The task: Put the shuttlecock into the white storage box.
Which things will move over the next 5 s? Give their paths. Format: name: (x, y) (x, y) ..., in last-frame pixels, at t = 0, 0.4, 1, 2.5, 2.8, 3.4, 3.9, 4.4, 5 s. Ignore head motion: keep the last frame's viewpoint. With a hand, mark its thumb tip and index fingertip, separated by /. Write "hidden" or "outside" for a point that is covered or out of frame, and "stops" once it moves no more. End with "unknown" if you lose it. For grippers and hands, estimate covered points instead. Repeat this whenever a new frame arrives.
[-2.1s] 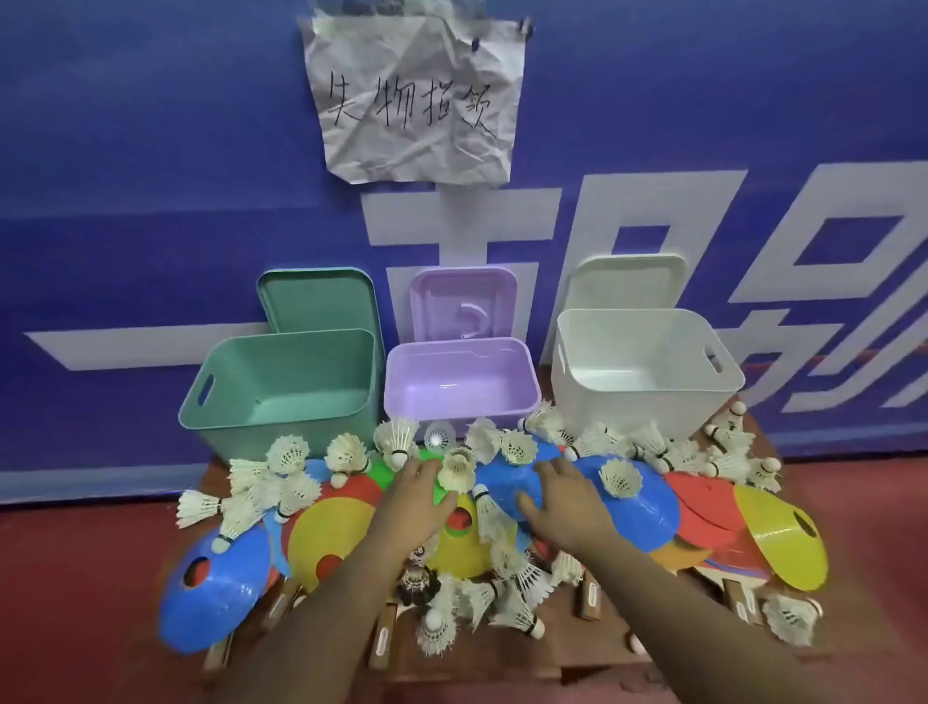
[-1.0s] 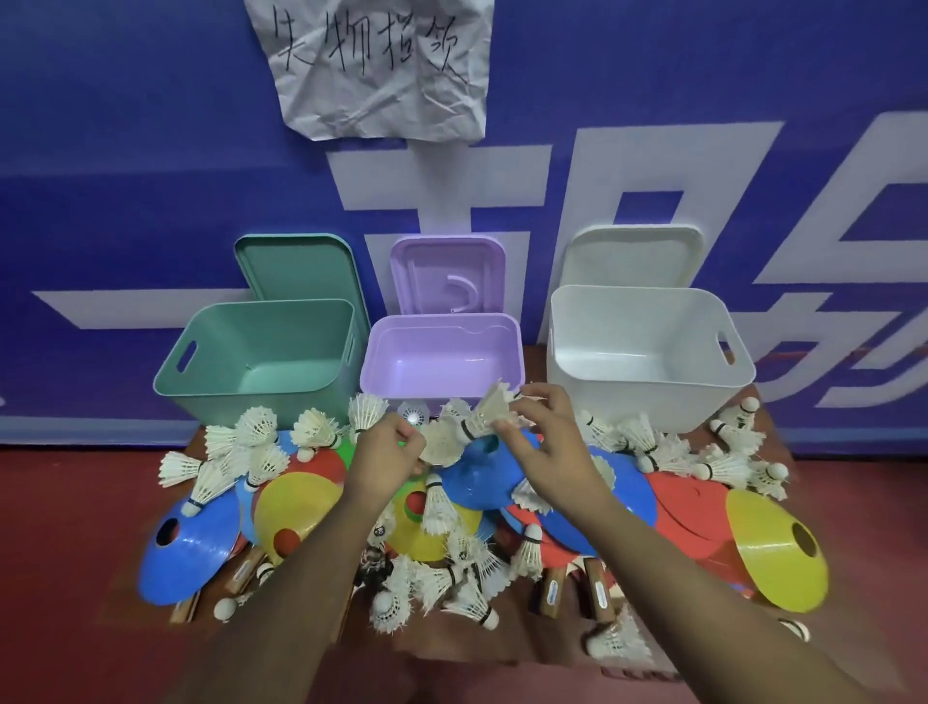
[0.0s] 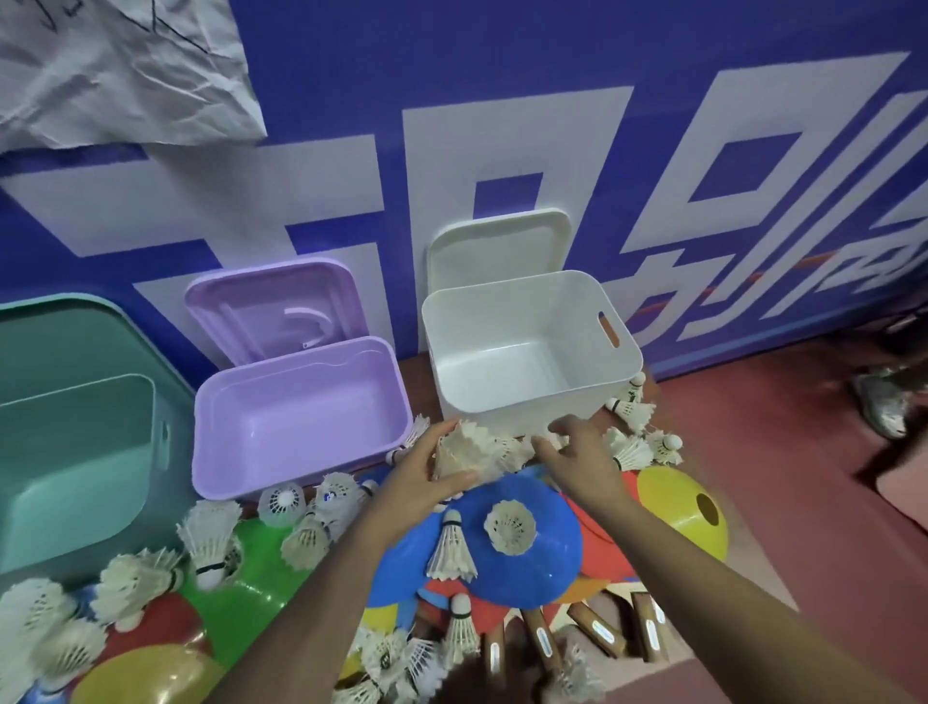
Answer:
white feather shuttlecock: (463, 454) (460, 461) (524, 379) (488, 405) stops
white feather shuttlecock: (478, 443) (481, 450) (557, 365) hidden hidden hidden hidden hidden hidden
bunch of white shuttlecocks: hidden hidden (526, 455) (483, 461) (485, 453) (497, 489) (444, 551) (440, 561) (363, 559)
white feather shuttlecock: hidden hidden (602, 430) (557, 437) (567, 429) (513, 465) (455, 531) hidden hidden
white feather shuttlecock: (509, 527) (509, 527) (509, 527) (509, 527) (509, 527) (509, 527) (512, 531) (476, 467) (403, 492)
left hand: (477, 477)/(465, 424) (476, 478)/(454, 431) (556, 399)/(533, 347) (489, 481)/(462, 443) (485, 472)/(467, 439) (513, 511)/(475, 454) (472, 566)/(412, 527) (449, 580)/(410, 526) (388, 561)/(353, 513)
right hand: (533, 436)/(544, 431) (533, 456)/(542, 433) (581, 362)/(572, 366) (575, 451)/(563, 445) (576, 441)/(571, 441) (533, 485)/(513, 488) (533, 558)/(514, 526) (501, 475)/(492, 482) (450, 565)/(425, 522)

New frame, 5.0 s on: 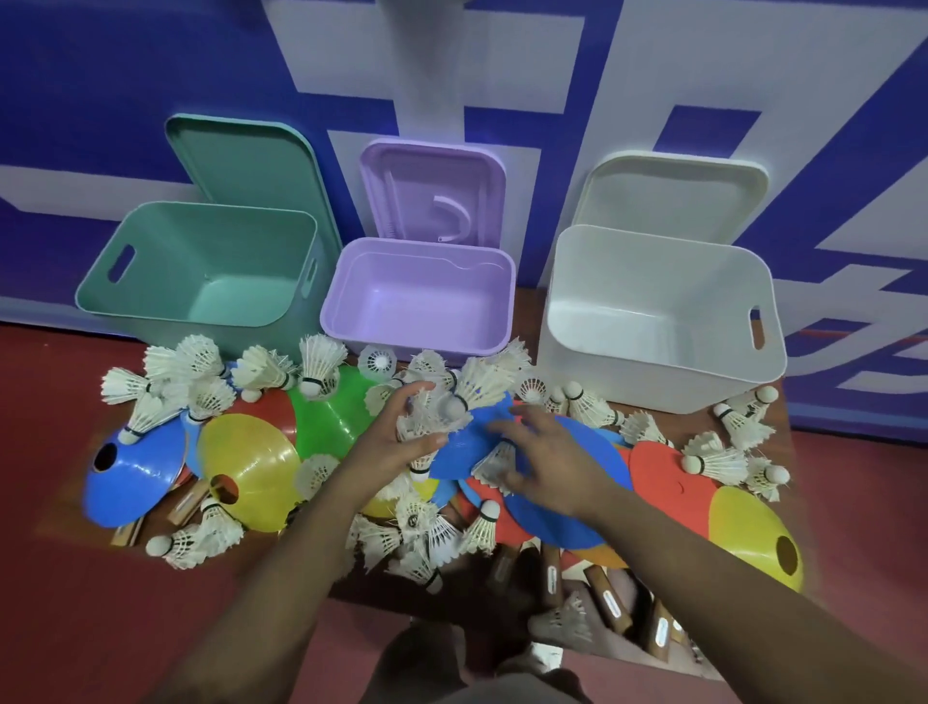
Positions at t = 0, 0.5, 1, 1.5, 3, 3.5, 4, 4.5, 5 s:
bunch of white shuttlecocks: (431, 417) (442, 405) (500, 402) (500, 383) (663, 309) (617, 343) (611, 311) stops
white feather shuttlecock: (496, 464) (514, 445) (516, 405) (500, 380) hidden hidden hidden hidden hidden
white feather shuttlecock: hidden hidden hidden hidden hidden hidden (789, 437) (730, 452) (723, 437)
left hand: (449, 434)/(434, 383) (454, 427)/(453, 373) (507, 429)/(516, 375) (515, 411)/(488, 376) (664, 324)/(679, 279) (599, 350)/(613, 321) (727, 359)/(732, 346) (723, 479)/(701, 438) (711, 459)/(710, 442)
right hand: (498, 465)/(490, 423) (530, 427)/(516, 418) (535, 382)/(517, 367) (584, 418)/(552, 405) (715, 310)/(716, 289) (662, 342)/(659, 338) (817, 348)/(808, 341) (802, 482)/(809, 471) (798, 457)/(799, 454)

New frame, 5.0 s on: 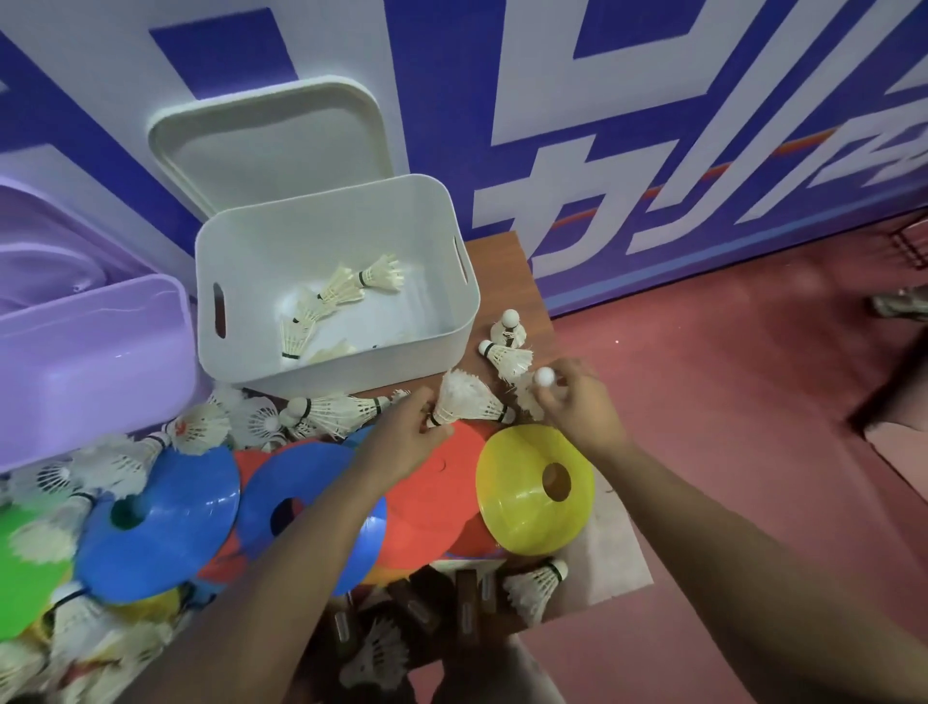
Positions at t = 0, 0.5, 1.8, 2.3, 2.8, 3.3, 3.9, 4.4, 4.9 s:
white feather shuttlecock: (457, 398) (352, 325) (327, 353) (327, 353) (327, 353) hidden hidden hidden hidden
white feather shuttlecock: (534, 392) (453, 314) (396, 336) (396, 336) (396, 336) hidden hidden hidden hidden
white feather shuttlecock: (487, 408) (487, 408) (483, 412) (489, 412) (471, 385) (415, 322) (376, 321) (347, 320) (347, 320)
white feather shuttlecock: (508, 360) (508, 360) (508, 360) (505, 359) (513, 340) (503, 264) (436, 296) (390, 318) (390, 318)
white feather shuttlecock: (417, 407) (417, 407) (417, 407) (417, 407) (417, 407) (417, 407) (417, 407) (419, 403) (434, 371)
left hand: (449, 428)/(445, 409) (344, 359)/(345, 316) (464, 412)/(474, 398) (465, 428)/(476, 387) (457, 409)/(452, 371) (408, 364)/(383, 314) (354, 328)/(359, 308) (408, 413)/(397, 408) (413, 392)/(412, 393)
right hand: (533, 384)/(538, 378) (418, 299)/(450, 258) (528, 353)/(531, 332) (497, 373)/(522, 354) (511, 366)/(527, 356) (503, 294)/(518, 275) (461, 269)/(463, 241) (500, 338)/(502, 314) (534, 328)/(533, 322)

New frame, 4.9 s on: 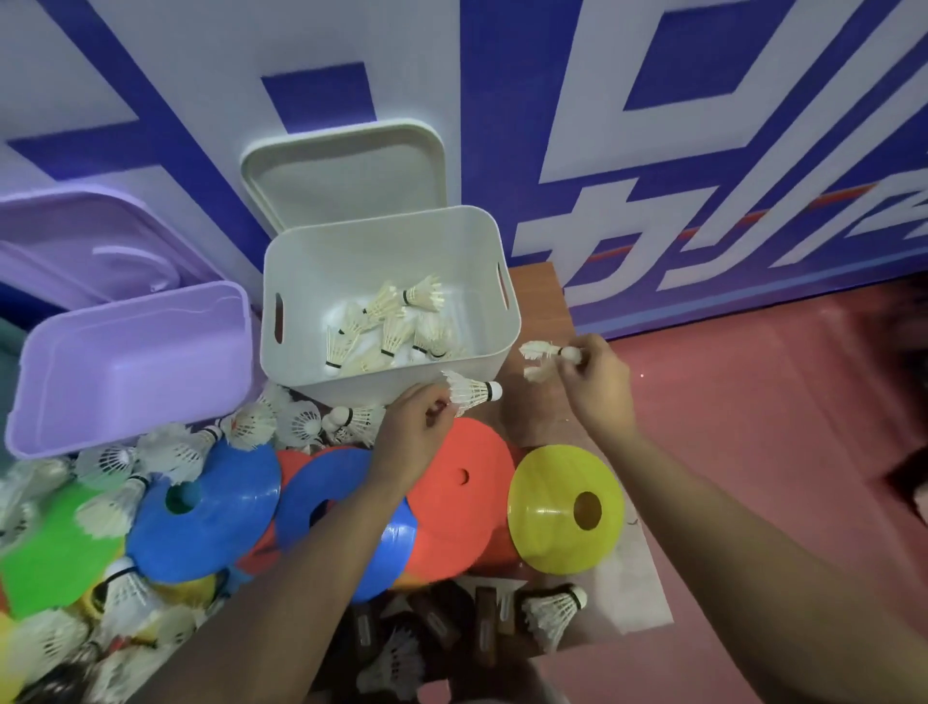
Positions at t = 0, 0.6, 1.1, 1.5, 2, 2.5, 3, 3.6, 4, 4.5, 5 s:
white feather shuttlecock: (548, 359) (412, 337) hidden hidden hidden hidden hidden hidden hidden hidden hidden
white shuttlecock with orange center: hidden hidden (155, 465) (194, 451) (188, 449) (193, 364) (348, 328) stops
white feather shuttlecock: hidden hidden (216, 436) (230, 414) (228, 415) (193, 367) (342, 356) (306, 356) hidden hidden hidden
white feather shuttlecock: hidden outside outside outside outside outside outside outside outside outside (287, 312)
white feather shuttlecock: hidden hidden hidden hidden hidden hidden (97, 471) (104, 466) (118, 461) (21, 455) (343, 329)
left hand: (451, 409)/(450, 409) (337, 334)/(337, 326) (93, 527)/(85, 519) (158, 458)/(149, 449) (119, 454)/(113, 463) (82, 386)/(79, 398) (232, 363)/(241, 357) (3, 501)/outside outside outside (302, 332)/(288, 299)
right hand: (570, 357)/(569, 351) (435, 325)/(449, 294) (243, 480)/(249, 438) (223, 446)/(247, 433) (219, 445)/(236, 447) (212, 365)/(215, 381) (350, 345)/(354, 324) (146, 467)/(172, 453) (142, 469)/(166, 462) (93, 440)/(76, 455) (356, 319)/(358, 321)

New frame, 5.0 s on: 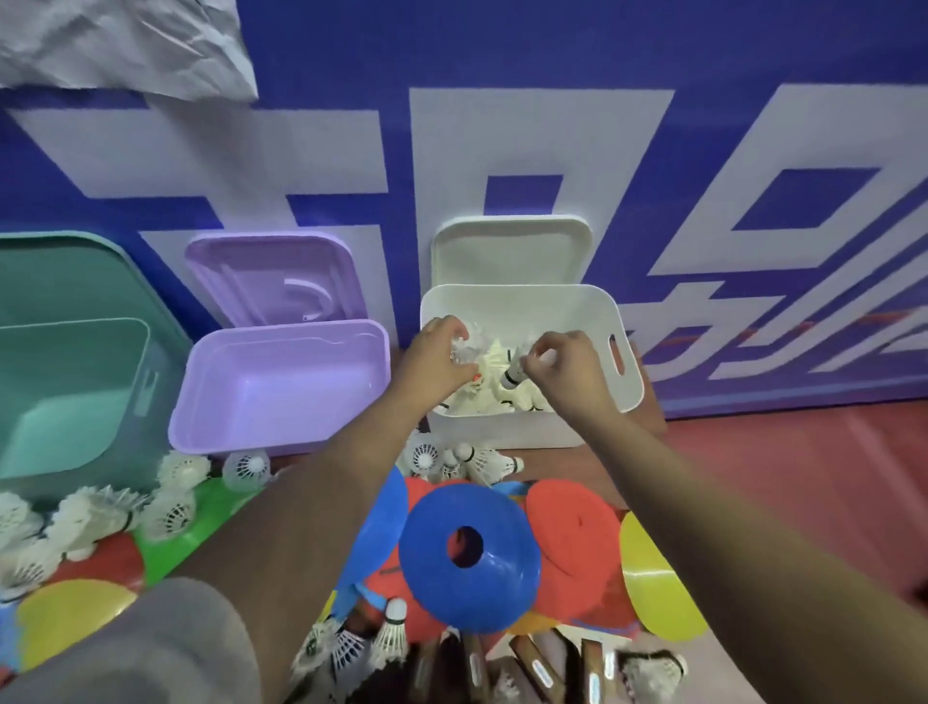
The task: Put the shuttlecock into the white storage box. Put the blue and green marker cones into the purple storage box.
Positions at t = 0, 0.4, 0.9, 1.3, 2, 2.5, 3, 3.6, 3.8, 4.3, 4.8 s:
white feather shuttlecock: (465, 350) (459, 398) hidden hidden hidden hidden hidden hidden hidden hidden hidden
white feather shuttlecock: (423, 457) (423, 457) (423, 457) (423, 457) (430, 448) (442, 462) (421, 436) (479, 363) (493, 397) hidden hidden
white feather shuttlecock: (476, 460) (476, 460) (471, 457) (462, 463) (485, 452) (499, 454) (486, 426) (546, 359) (538, 389) hidden hidden
blue marker cone: (468, 556) (468, 556) (468, 556) (468, 556) (468, 556) (468, 556) (468, 556) (468, 556) (468, 556) (468, 559) (458, 480)
left hand: (476, 368)/(466, 340) (433, 402)/(436, 389) (436, 459)/(412, 423) (427, 456)/(421, 463) (414, 458)/(417, 457) (431, 448)/(428, 453) (385, 462)/(401, 446) (485, 355)/(479, 352) (464, 397)/(469, 390) (433, 560)/(440, 551) (406, 489)/(418, 494)
right hand: (524, 363)/(529, 365) (507, 408)/(512, 392) (475, 461)/(494, 451) (476, 468)/(478, 457) (492, 473)/(498, 442) (502, 469)/(509, 442) (485, 443)/(495, 413) (551, 363)/(555, 344) (563, 409)/(561, 389) (494, 604)/(481, 569) (502, 488)/(484, 496)

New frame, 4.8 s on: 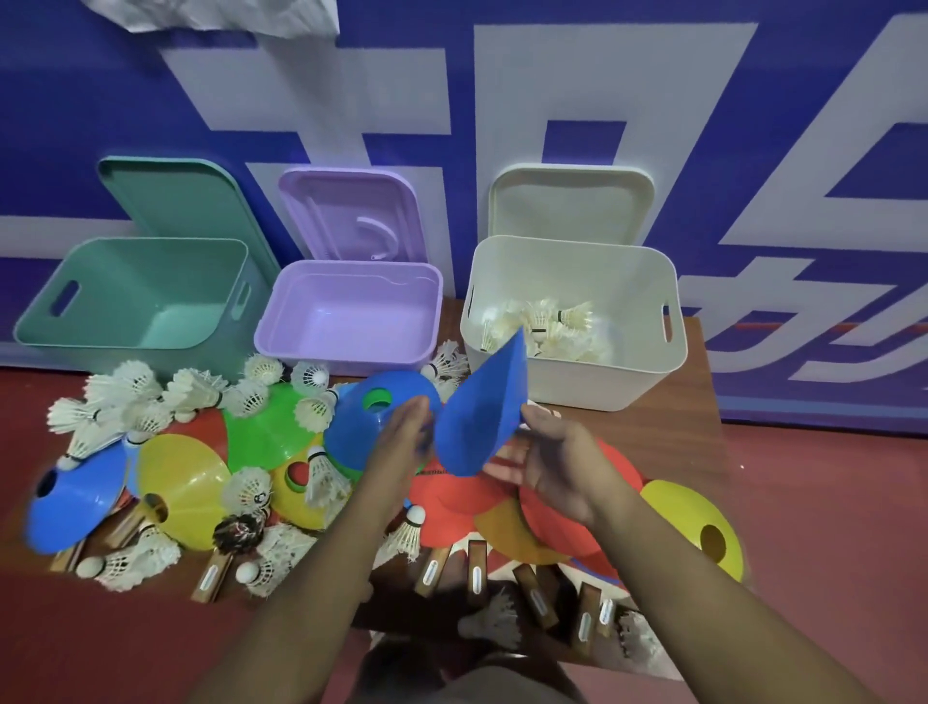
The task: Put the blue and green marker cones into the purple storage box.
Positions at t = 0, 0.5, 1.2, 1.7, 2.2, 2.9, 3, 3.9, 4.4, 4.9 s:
blue marker cone: (481, 405) (340, 388) (283, 369) (291, 336) (335, 365) (287, 347) (290, 336) (281, 327) (355, 318) (372, 333)
blue marker cone: (376, 418) (383, 443) (405, 416) (424, 351) (347, 364) (298, 348) (300, 336) (285, 325) (357, 317) (373, 332)
green marker cone: (378, 401) (378, 401) (378, 401) (378, 401) (378, 401) (377, 415) (387, 410) (335, 339) (362, 312) (378, 329)
left hand: (431, 398)/(442, 408) (281, 407)/(297, 393) (224, 361)/(248, 341) (237, 319)/(255, 313) (269, 334)/(307, 336) (240, 342)/(251, 332) (246, 334)/(250, 325) (265, 322)/(296, 322) (306, 313)/(314, 309) (323, 315)/(328, 307)
right hand: (517, 412)/(499, 417) (379, 406)/(385, 405) (354, 471)/(368, 408) (414, 339)/(427, 327) (375, 339)/(382, 364) (382, 424)/(395, 410) (393, 407)/(406, 400) (372, 352)/(379, 349) (397, 327)/(410, 311) (400, 336)/(406, 330)

